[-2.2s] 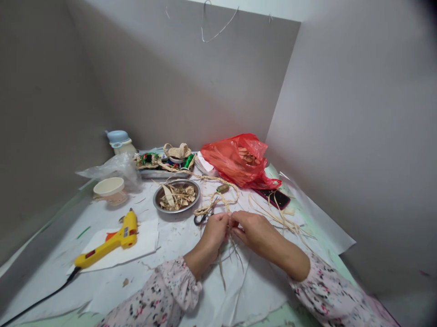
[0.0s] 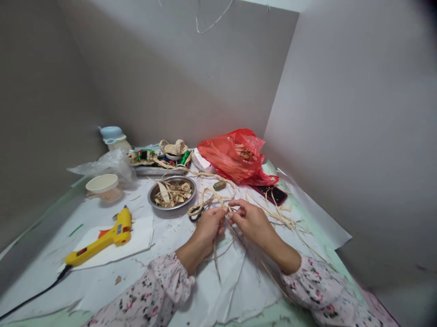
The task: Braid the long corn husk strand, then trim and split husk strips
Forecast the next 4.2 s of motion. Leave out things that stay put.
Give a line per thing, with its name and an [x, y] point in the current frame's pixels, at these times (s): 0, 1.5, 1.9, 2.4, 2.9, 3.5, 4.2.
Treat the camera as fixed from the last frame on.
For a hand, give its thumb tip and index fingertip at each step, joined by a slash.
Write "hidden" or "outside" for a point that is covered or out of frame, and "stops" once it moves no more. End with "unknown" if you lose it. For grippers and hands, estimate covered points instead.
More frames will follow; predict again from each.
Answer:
long braided corn husk strand: [225, 206] [228, 207] [227, 207] [228, 208] [230, 208] [233, 205] [237, 201]
left hand: [231, 208]/[223, 219] [234, 213]/[234, 220] [231, 215]/[231, 222] [228, 215]/[230, 223] [227, 212]/[226, 220] [235, 223]/[232, 223] [228, 206]/[231, 209]
right hand: [231, 214]/[227, 206] [235, 212]/[228, 214] [234, 213]/[229, 216] [234, 215]/[230, 218] [233, 211]/[231, 215] [234, 206]/[233, 209] [238, 205]/[239, 209]

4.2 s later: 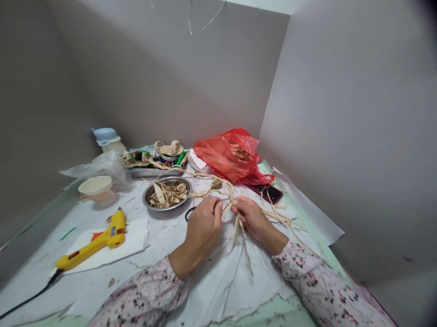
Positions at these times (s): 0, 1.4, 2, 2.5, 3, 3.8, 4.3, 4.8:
long braided corn husk strand: [231, 201] [218, 206] stops
left hand: [222, 205]/[226, 209] [224, 208]/[218, 217] [222, 204]/[221, 214] stops
right hand: [233, 204]/[234, 208] [226, 220]/[221, 216] [228, 232]/[225, 232] [278, 241]/[276, 243] [271, 244]/[277, 249] [237, 218]/[232, 215] [233, 229]/[225, 221] [231, 236]/[221, 229]

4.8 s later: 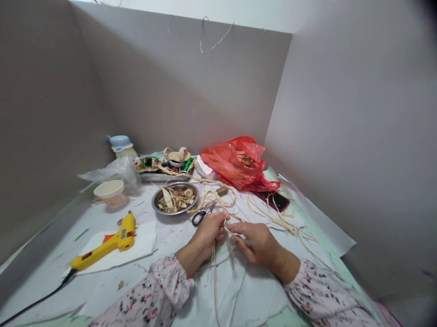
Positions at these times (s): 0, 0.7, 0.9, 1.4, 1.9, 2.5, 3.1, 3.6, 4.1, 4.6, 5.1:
long braided corn husk strand: [225, 211] [230, 211] [231, 212] [231, 211] [233, 213] [232, 213] [236, 213] [239, 212] [240, 212] [243, 212] [237, 210]
left hand: [230, 211]/[228, 219] [236, 215]/[234, 225] [236, 216]/[233, 226] [234, 221]/[230, 228] [236, 223]/[236, 230] [235, 224]/[235, 233] [236, 222]/[236, 233] [239, 226]/[241, 236] [240, 231]/[238, 239] [242, 229]/[238, 241] [235, 212]/[241, 228]
right hand: [238, 241]/[229, 234] [239, 225]/[233, 221] [239, 224]/[233, 221] [242, 224]/[233, 222] [242, 219]/[233, 218] [239, 222]/[236, 226] [240, 220]/[238, 224] [241, 216]/[241, 221] [241, 212]/[241, 218] [243, 212]/[244, 217] [238, 214]/[241, 222]

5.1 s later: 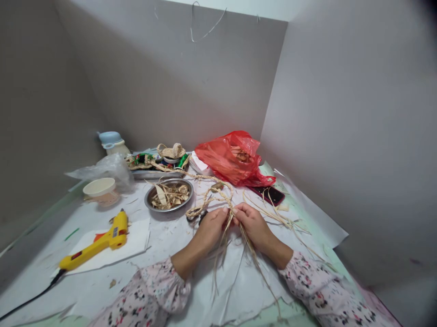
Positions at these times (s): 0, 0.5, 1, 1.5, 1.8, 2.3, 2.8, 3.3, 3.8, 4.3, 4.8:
long braided corn husk strand: [231, 206] [227, 209] [228, 208] [221, 207] [222, 208] [223, 208] [228, 207] [227, 209] stops
left hand: [229, 208]/[236, 224] [235, 214]/[231, 230] [233, 213]/[227, 223] [225, 210]/[222, 222] [227, 209]/[220, 218] [228, 207]/[225, 219] [233, 213]/[233, 227] [227, 216]/[228, 226] [226, 217]/[225, 225] [230, 221]/[230, 227] [231, 224]/[231, 231]
right hand: [232, 209]/[235, 218] [232, 214]/[232, 221] [233, 213]/[230, 218] [230, 220]/[224, 219] [227, 229]/[220, 230] [241, 209]/[234, 205] [229, 216]/[225, 220] [230, 217]/[229, 220] [233, 218]/[233, 220] stops

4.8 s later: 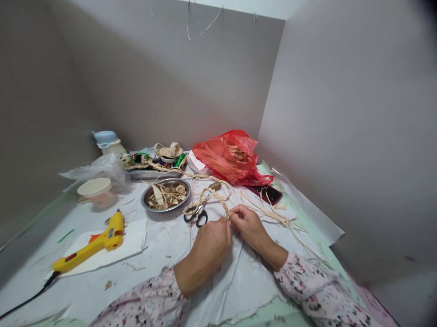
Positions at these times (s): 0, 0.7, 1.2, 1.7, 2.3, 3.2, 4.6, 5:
long braided corn husk strand: [227, 211] [230, 209] [234, 206] [227, 208] [223, 209] [219, 207] [226, 208] [230, 207]
left hand: [228, 224]/[228, 231] [235, 220]/[238, 235] [224, 209]/[225, 225] [229, 212]/[230, 226] [227, 214]/[223, 226] unknown
right hand: [230, 214]/[229, 217] [230, 209]/[230, 214] [235, 207]/[236, 213] [229, 213]/[230, 217] [229, 214]/[225, 217] [227, 224]/[221, 217] [229, 216]/[228, 222] [231, 212]/[231, 218]

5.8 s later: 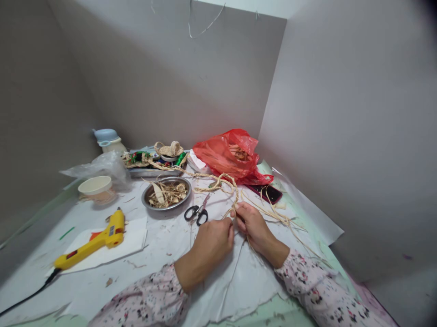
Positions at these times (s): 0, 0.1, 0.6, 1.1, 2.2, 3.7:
long braided corn husk strand: [236, 203] [238, 202] [242, 197] [228, 207] [221, 208] [228, 206]
left hand: [231, 227]/[231, 231] [228, 227]/[228, 231] [214, 206]/[215, 203] [231, 216]/[231, 228] [225, 211]/[219, 221] [230, 217]/[227, 226]
right hand: [235, 205]/[235, 212] [238, 203]/[239, 210] [242, 200]/[244, 209] [228, 211]/[231, 217] [227, 220]/[219, 216] [227, 214]/[228, 225]

